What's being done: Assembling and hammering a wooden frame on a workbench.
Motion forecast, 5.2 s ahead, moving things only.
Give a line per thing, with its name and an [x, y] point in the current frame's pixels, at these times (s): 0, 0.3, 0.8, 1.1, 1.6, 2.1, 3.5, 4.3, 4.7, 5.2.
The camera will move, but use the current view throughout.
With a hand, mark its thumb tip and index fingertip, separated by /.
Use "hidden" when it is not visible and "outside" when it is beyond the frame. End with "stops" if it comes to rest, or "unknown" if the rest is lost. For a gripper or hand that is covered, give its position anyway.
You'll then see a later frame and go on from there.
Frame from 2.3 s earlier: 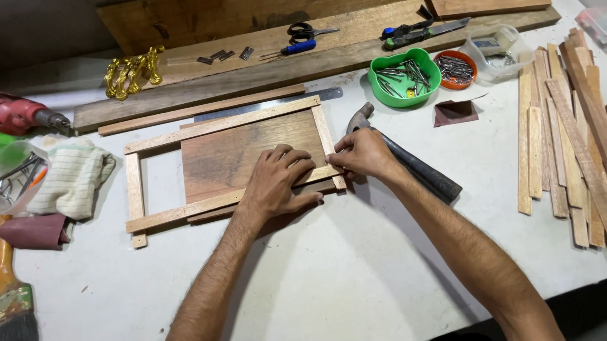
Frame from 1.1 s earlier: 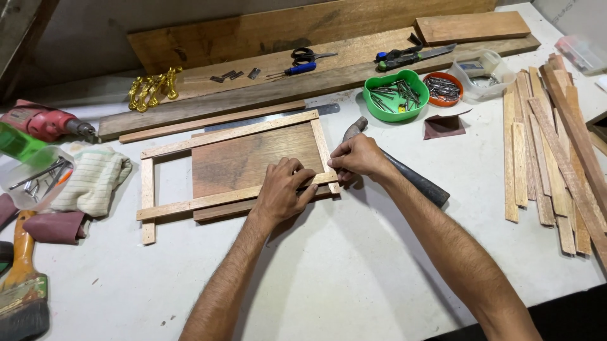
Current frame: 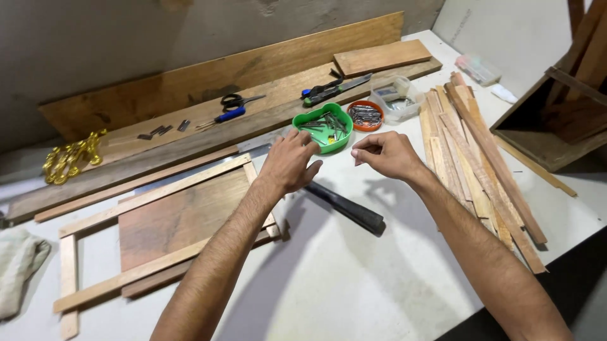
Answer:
light wooden slat frame: [163, 233] [163, 233] [163, 233] [163, 233] [163, 233] [163, 233] [184, 222] [184, 222] [182, 222] [179, 224]
claw hammer with black handle: [332, 200] [332, 200] [332, 200] [332, 200] [332, 200] [332, 200] [332, 200] [333, 189] [333, 206] [331, 215]
small metal nail: hidden hidden hidden hidden [376, 98] [384, 101] [268, 214] [275, 221] stops
left hand: [318, 165]/[314, 154] [346, 126]/[344, 118] [350, 109]/[348, 102] [349, 108]/[349, 102] [367, 107]/[367, 101] [372, 98]/[373, 95] [268, 212]/[270, 210] [276, 215]/[275, 213] stops
right hand: [356, 155]/[356, 150] [382, 118]/[383, 116] [363, 118]/[372, 113] [367, 115]/[374, 114] [380, 103]/[379, 107] [387, 110]/[385, 113] [277, 213]/[280, 210] [320, 193]/[327, 181] [320, 202]/[318, 205] [313, 213]/[309, 211]

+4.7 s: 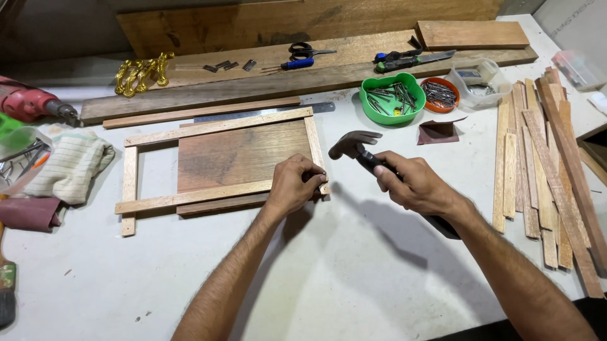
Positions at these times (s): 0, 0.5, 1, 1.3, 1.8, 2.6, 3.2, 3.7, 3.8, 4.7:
claw hammer with black handle: [389, 177] [383, 186] [384, 182] [380, 189] [382, 189] [427, 200] [425, 211] stops
folded maroon sandpaper piece: [438, 132] [438, 132] [438, 132] [438, 132] [438, 132] [438, 132] [438, 132] [435, 131] [432, 136] [356, 123]
left hand: [324, 178]/[321, 176] [323, 177]/[321, 176] [321, 182]/[317, 167] [323, 183]/[315, 166] [325, 183]/[316, 165] [337, 187]/[335, 166] [409, 155]/[414, 124] [421, 132]/[420, 124] [420, 129]/[418, 125] [342, 132]/[345, 122]
right hand: [379, 169]/[374, 172] [369, 179]/[362, 177] [372, 175]/[363, 172] [365, 182]/[358, 181] [364, 180]/[357, 179] [400, 195]/[407, 183] [430, 155]/[438, 141] [450, 135]/[445, 121] [451, 135]/[445, 124] [383, 125]/[391, 77]

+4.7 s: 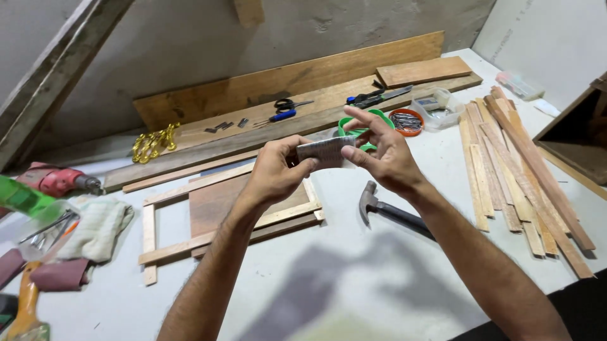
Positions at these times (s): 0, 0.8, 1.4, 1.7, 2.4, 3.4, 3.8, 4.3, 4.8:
light wooden slat frame: [230, 208] [230, 208] [230, 208] [230, 208] [220, 212] [221, 222] [215, 214] [215, 207] [215, 205]
folded maroon sandpaper piece: [325, 152] [292, 171] [303, 194] [300, 186] [298, 187] [304, 199] [301, 189] [302, 196] [300, 184]
left hand: [315, 162]/[317, 153] [276, 184]/[286, 165] [297, 212]/[300, 199] [291, 201]/[294, 187] [295, 204]/[296, 191] [289, 213]/[300, 198] [286, 204]/[294, 187] [294, 212]/[293, 193] [291, 199]/[292, 185]
right hand: [345, 150]/[346, 112] [306, 170]/[296, 163] [319, 208]/[306, 197] [314, 195]/[300, 185] [323, 190]/[300, 187] [328, 204]/[306, 197] [319, 194]/[301, 186] [319, 198]/[300, 191] [318, 187]/[297, 181]

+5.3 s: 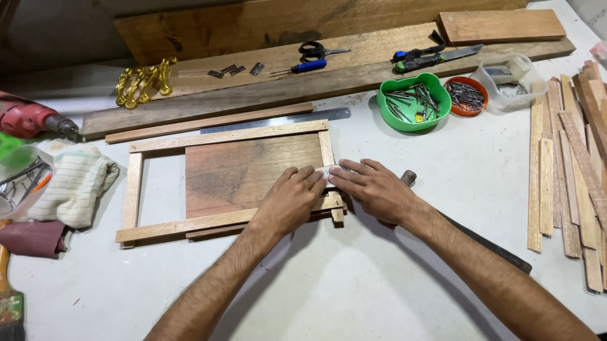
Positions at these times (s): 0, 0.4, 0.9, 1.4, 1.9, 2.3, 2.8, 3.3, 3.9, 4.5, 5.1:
light wooden slat frame: [230, 177] [226, 181] [232, 188] [232, 188] [232, 188] [227, 177] [235, 189] [231, 182] [237, 183] [238, 183] [231, 194]
folded maroon sandpaper piece: [326, 175] [322, 162] [372, 151] [450, 183] [457, 183] stops
left hand: [315, 193]/[321, 178] [308, 180]/[317, 166] [358, 146]/[353, 143] [440, 174]/[435, 164] [367, 133]/[365, 127] [287, 143]/[274, 122] [283, 148]/[267, 135] [312, 132]/[307, 126] stops
right hand: [356, 187]/[330, 176] [351, 175]/[326, 162] [388, 148]/[380, 133] [473, 177]/[475, 163] [387, 145]/[387, 137] [322, 158]/[334, 142] [324, 164]/[330, 146] [320, 163]/[329, 146] [326, 160]/[332, 146] [324, 160]/[332, 146] [361, 169]/[371, 160]

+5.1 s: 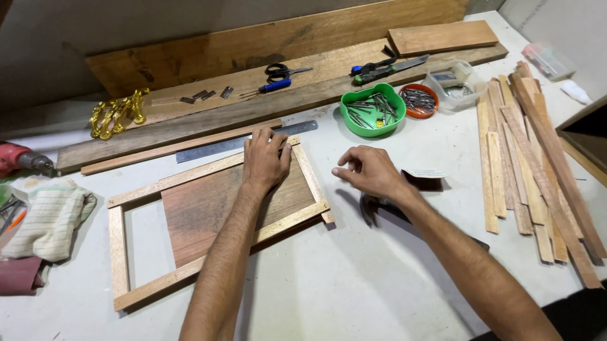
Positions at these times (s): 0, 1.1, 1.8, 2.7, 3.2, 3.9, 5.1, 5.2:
light wooden slat frame: [212, 211] [214, 203] [215, 209] [221, 210] [225, 207] stops
claw hammer with black handle: [419, 224] [339, 147] [373, 170] [372, 177] [372, 177] [372, 177] [394, 176] [407, 175]
left hand: [288, 146]/[284, 138] [290, 141]/[284, 132] [289, 146]/[282, 134] [223, 167]/[216, 158] [160, 213]/[153, 191] [182, 187]/[175, 170] [202, 205]/[160, 198] [201, 203]/[160, 198]
right hand: [337, 173]/[346, 164] [313, 133]/[317, 129] [344, 160]/[347, 141] [279, 205]/[279, 185] [234, 262]/[227, 243] [231, 255]/[227, 242] [369, 173]/[373, 155] [384, 173]/[388, 156]

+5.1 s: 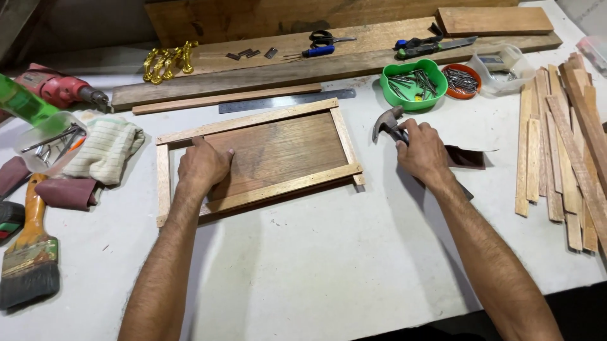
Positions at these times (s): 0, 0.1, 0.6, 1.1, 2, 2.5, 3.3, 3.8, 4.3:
light wooden slat frame: [254, 157] [254, 157] [291, 148] [300, 147] [308, 140] [314, 138] [336, 131] [339, 137] [324, 141]
claw hammer with black handle: [421, 152] [435, 153] [452, 167] stops
wide brown wooden board: [273, 157] [273, 156] [309, 149] [320, 149] [310, 142] [310, 142] [310, 142] [317, 147] [300, 150]
left hand: [232, 153]/[194, 143] [231, 151]/[194, 143] [269, 143]/[234, 131] [256, 135]/[234, 134] [219, 161]/[212, 168] [224, 160]/[222, 155] [244, 159]/[241, 153] [254, 156]/[246, 153] [235, 161]/[225, 156]
right hand: [396, 145]/[403, 128] [411, 148]/[418, 132] [380, 130]/[395, 122] [376, 132]/[393, 114] [275, 184]/[272, 176] [284, 184]/[278, 174] [299, 181]/[294, 173] [361, 140]/[376, 129] [349, 148]/[362, 140]

